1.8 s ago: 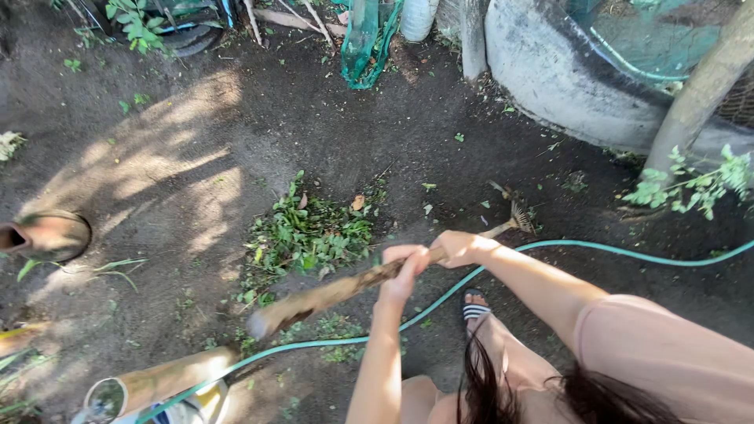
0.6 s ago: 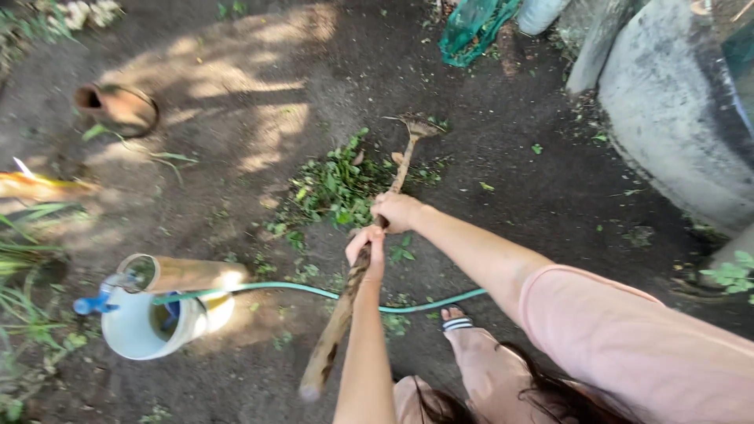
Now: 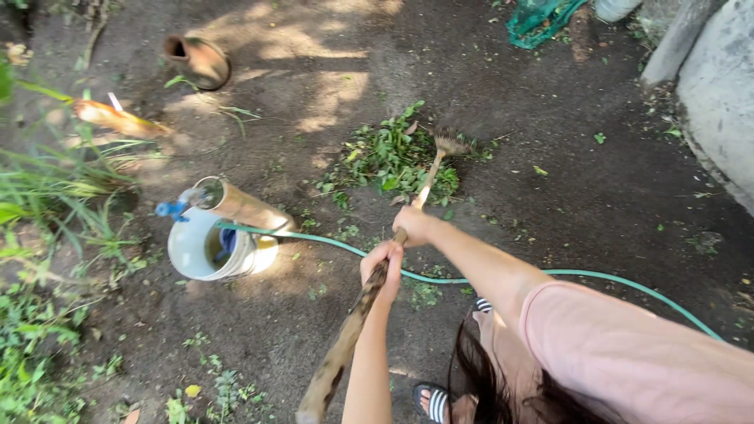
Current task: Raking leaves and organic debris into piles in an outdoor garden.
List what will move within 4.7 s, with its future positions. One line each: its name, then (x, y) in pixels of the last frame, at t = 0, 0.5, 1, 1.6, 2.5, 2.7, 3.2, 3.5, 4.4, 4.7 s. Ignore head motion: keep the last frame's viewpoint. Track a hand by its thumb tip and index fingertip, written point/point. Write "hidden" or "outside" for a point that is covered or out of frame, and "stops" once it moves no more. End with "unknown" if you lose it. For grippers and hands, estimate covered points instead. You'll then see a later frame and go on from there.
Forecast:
wooden-handled rake: (399, 237) (344, 258) (386, 201) (375, 243) (305, 194) (299, 188) (308, 200) (305, 196) (273, 204) (273, 204)
green garden hose: (577, 272) (577, 272) (577, 272) (577, 272) (577, 272) (577, 272) (577, 272) (577, 272) (577, 272) (289, 249)
pile of green leaves and debris: (395, 159) (356, 193) (377, 160) (383, 169) (380, 179) stops
left hand: (400, 249)/(399, 253) (301, 313)/(297, 331) (368, 189)/(366, 203) (348, 247)/(351, 261) (180, 222)/(174, 225) (171, 208)/(165, 209) (213, 240)/(213, 241) (230, 248)/(229, 248) (258, 257)/(251, 253) (250, 250)/(243, 245)
right hand: (402, 247)/(405, 238) (334, 287)/(340, 284) (377, 189)/(378, 184) (371, 244)/(369, 239) (232, 220)/(235, 207) (220, 195)/(216, 186) (236, 196)/(219, 191) (237, 189)/(221, 181) (239, 204)/(231, 197) (249, 234)/(244, 231)

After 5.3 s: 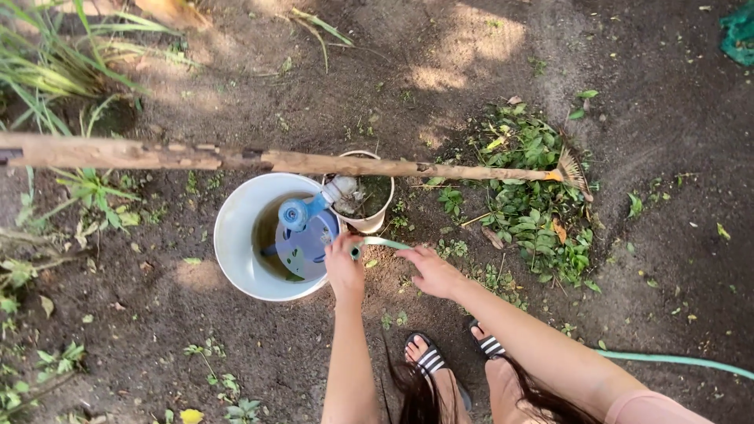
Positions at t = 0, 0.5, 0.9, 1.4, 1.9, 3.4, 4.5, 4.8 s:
green garden hose: (642, 357) (618, 362) outside outside outside outside outside outside
left hand: (364, 247)/(360, 240) (512, 303)/(525, 291) outside outside outside outside outside outside
right hand: (414, 280)/(395, 254) (437, 282)/(443, 271) (679, 281)/(672, 261) outside outside outside outside outside

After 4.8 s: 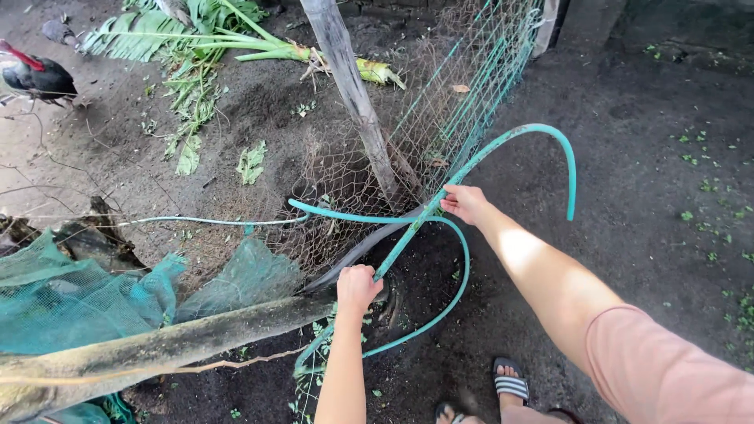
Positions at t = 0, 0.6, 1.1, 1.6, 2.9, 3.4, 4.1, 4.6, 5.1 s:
green garden hose: (412, 333) (426, 327) (410, 308) (404, 316) (354, 337) stops
left hand: (381, 282)/(370, 282) (327, 266)/(316, 267) (340, 247)/(330, 237) (345, 272)/(337, 277) outside outside outside outside unknown
right hand: (445, 185)/(444, 189) (418, 197)/(420, 197) (383, 198)/(387, 194) (380, 206)/(378, 222) outside outside outside outside outside

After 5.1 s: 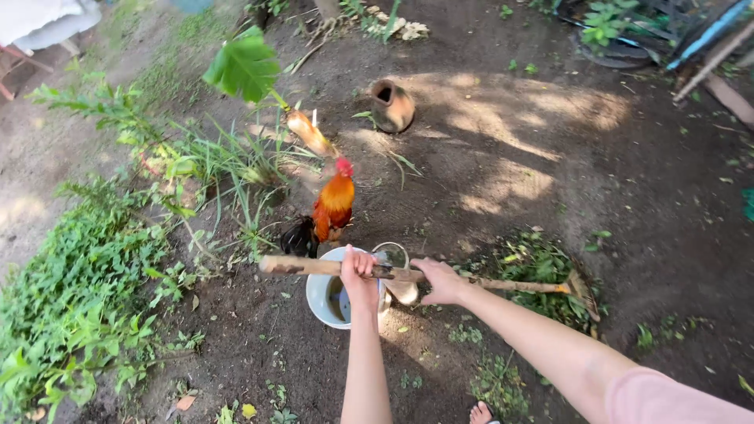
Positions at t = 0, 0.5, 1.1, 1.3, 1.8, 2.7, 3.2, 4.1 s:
wooden-handled rake: (434, 278) (472, 328) outside outside outside (590, 367) outside (528, 389)
pile of green leaves and debris: (538, 280) (538, 280) (561, 324) (571, 354) (590, 420) (569, 351) outside (596, 356)
left hand: (347, 248)/(352, 270) (318, 393)/(350, 392) outside outside outside (646, 412)/(635, 423) outside (551, 422)/outside
right hand: (422, 302)/(409, 258) (460, 329)/(457, 328) (526, 410)/(525, 397) outside outside (588, 370)/(581, 361) outside (526, 389)/(525, 381)

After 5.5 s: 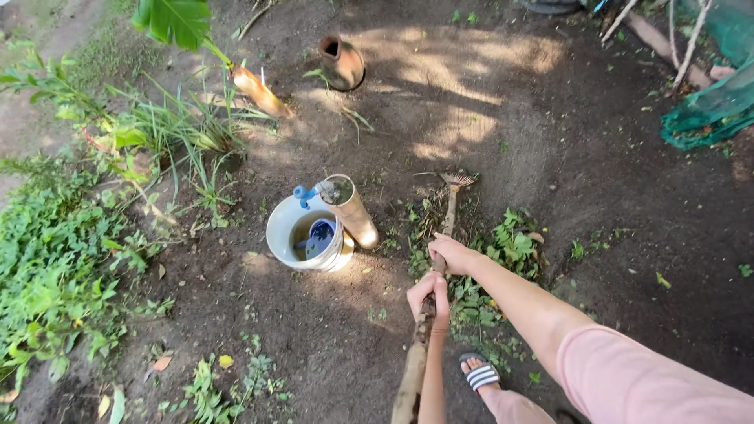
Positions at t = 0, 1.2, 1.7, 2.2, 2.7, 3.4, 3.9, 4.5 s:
wooden-handled rake: (438, 265) (372, 294) (371, 333) outside (418, 301) (366, 409) (400, 381) (516, 301)
pile of green leaves and debris: (483, 259) (465, 323) (465, 323) outside (473, 345) (461, 349) (475, 365) (469, 315)
left hand: (435, 281)/(435, 293) (373, 310)/(366, 330) (363, 356)/(367, 364) outside (414, 327)/(414, 337) outside outside (520, 314)/(510, 322)
right hand: (435, 267)/(435, 257) (380, 294)/(387, 291) (371, 332)/(380, 325) outside (422, 296)/(425, 287) (376, 396)/(380, 392) (413, 364)/(414, 357) (516, 304)/(512, 297)

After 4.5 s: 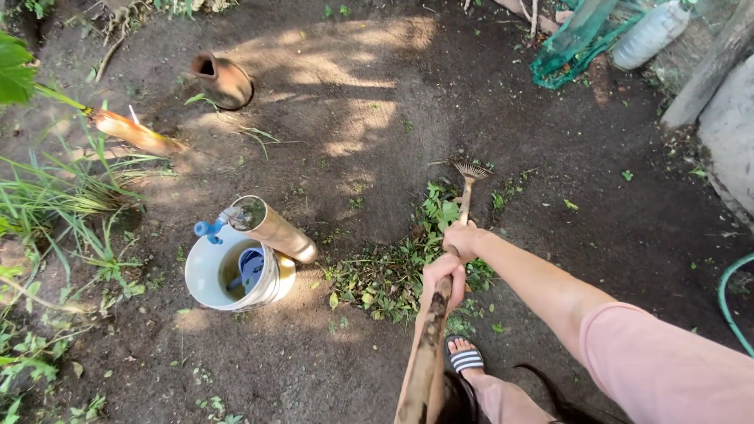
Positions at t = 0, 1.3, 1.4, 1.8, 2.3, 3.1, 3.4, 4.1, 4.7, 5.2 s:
wooden-handled rake: (451, 253) (529, 238) (532, 233) (444, 315) (349, 385) (494, 305) (414, 405) (552, 407) outside (499, 423)
pile of green leaves and debris: (406, 265) (406, 265) (406, 265) (406, 265) (422, 340) (427, 300) (422, 326) (406, 293) (406, 293) (396, 295)
left hand: (454, 261)/(448, 273) (537, 244)/(535, 251) (546, 237)/(542, 245) (442, 327)/(442, 334) (314, 409)/outside (497, 316)/(493, 328) outside outside outside outside
right hand: (455, 257)/(450, 252) (518, 241)/(525, 236) (522, 243)/(526, 232) (443, 321)/(449, 320) (367, 385)/(365, 381) (494, 309)/(489, 307) (417, 393)/(413, 388) (541, 396)/(541, 391) (489, 418)/(490, 414) (483, 411)/(488, 404)

